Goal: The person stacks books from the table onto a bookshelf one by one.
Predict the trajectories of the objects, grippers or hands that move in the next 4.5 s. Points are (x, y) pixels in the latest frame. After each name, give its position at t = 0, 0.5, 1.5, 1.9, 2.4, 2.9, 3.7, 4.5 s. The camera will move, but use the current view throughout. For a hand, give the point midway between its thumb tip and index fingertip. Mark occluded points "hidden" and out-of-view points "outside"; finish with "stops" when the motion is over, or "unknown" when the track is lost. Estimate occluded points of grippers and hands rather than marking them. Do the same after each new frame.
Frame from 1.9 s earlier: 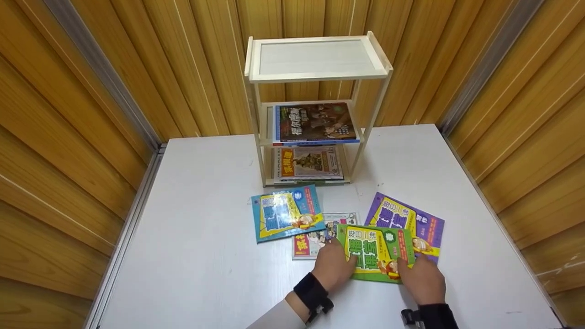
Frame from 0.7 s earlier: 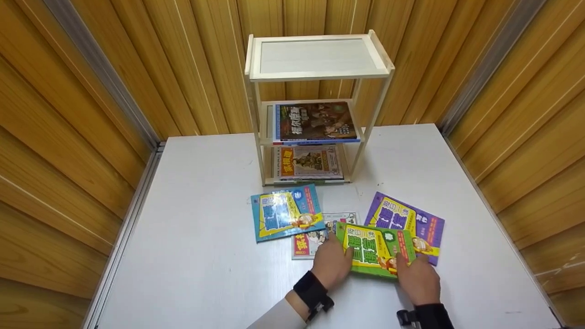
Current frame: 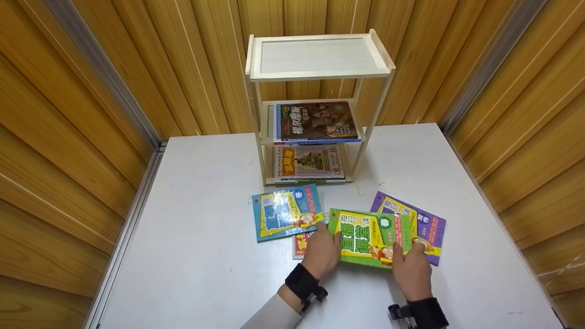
green book: (369, 238) (344, 227) (309, 213) (309, 208) (315, 183) (321, 166) (320, 139) (319, 132)
left hand: (338, 234) (311, 224) (282, 216) (281, 209) (284, 188) (288, 170) (285, 139) (283, 128)
right hand: (408, 248) (379, 234) (345, 217) (346, 211) (355, 188) (362, 172) (360, 143) (361, 132)

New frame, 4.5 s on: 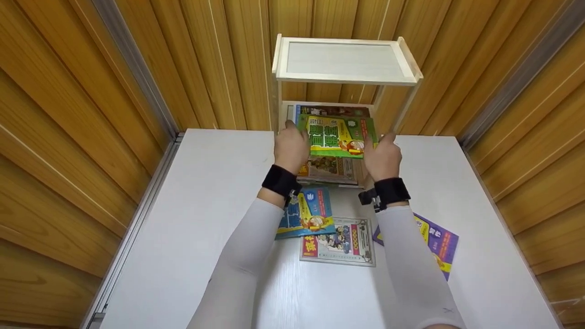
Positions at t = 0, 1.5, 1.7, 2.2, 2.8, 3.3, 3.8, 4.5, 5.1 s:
green book: (337, 136) (338, 135) (338, 134) (337, 126) stops
left hand: (302, 129) (324, 171) (325, 170) (322, 155) (322, 149) (320, 168) (308, 199) (300, 218) (299, 220)
right hand: (380, 139) (359, 176) (360, 170) (358, 160) (359, 157) (353, 173) (354, 202) (353, 226) (349, 227)

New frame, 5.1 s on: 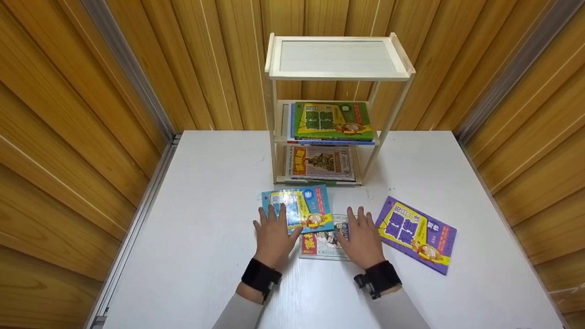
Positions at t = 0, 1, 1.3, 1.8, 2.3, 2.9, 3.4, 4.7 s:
light blue book: (297, 210) (296, 210) (296, 209) (296, 209) (300, 206) (316, 212) (322, 212) (324, 178)
left hand: (297, 218) (279, 223) (281, 222) (277, 220) (275, 217) (292, 217) (300, 216) (301, 179)
right hand: (347, 223) (331, 216) (328, 217) (328, 214) (334, 209) (351, 217) (358, 218) (361, 181)

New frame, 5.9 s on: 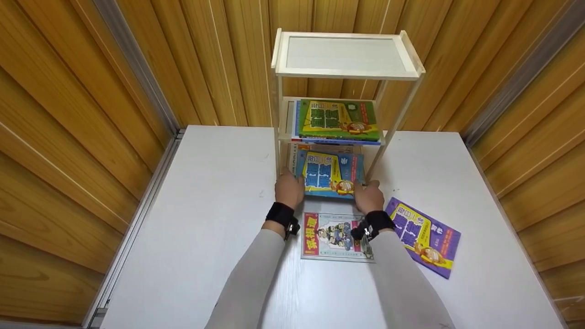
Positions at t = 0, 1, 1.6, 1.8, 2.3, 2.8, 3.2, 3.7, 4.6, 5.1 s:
light blue book: (328, 174) (340, 173) (334, 158) (333, 155) (331, 152) (330, 157) stops
left hand: (299, 175) (316, 208) (315, 192) (315, 189) (313, 185) (313, 189) (317, 199) (318, 217) (310, 233) (317, 242)
right hand: (368, 185) (355, 208) (353, 193) (352, 191) (355, 189) (353, 196) (358, 203) (361, 224) (376, 239) (376, 244)

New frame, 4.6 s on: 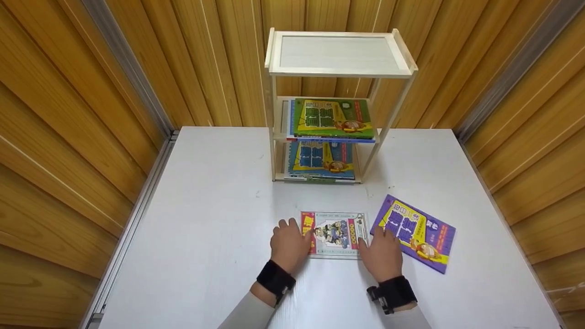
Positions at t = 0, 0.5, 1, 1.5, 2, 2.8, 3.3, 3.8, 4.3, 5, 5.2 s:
white magazine with red title: (335, 235) (334, 235) (334, 235) (333, 235) (331, 232) (329, 225) (332, 207) (334, 172) (335, 144) (333, 128) (333, 127)
left hand: (307, 232) (314, 241) (315, 240) (311, 235) (308, 231) (303, 226) (303, 208) (304, 173) (303, 142) (306, 127) (307, 126)
right hand: (373, 236) (372, 241) (372, 237) (368, 242) (372, 234) (369, 232) (373, 215) (376, 180) (377, 151) (375, 135) (374, 134)

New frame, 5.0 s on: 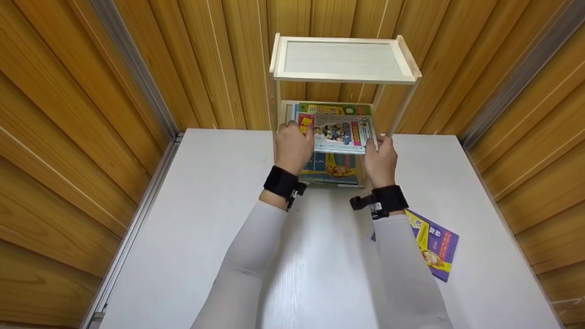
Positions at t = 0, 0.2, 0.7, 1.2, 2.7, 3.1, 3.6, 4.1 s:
white magazine with red title: (336, 133) (337, 131) (335, 132) (336, 131) (336, 120) stops
left hand: (309, 131) (310, 130) (302, 146) (321, 167) (330, 144) (329, 158) (329, 198) (324, 214)
right hand: (378, 140) (377, 139) (388, 150) (357, 169) (357, 151) (356, 165) (351, 201) (353, 225)

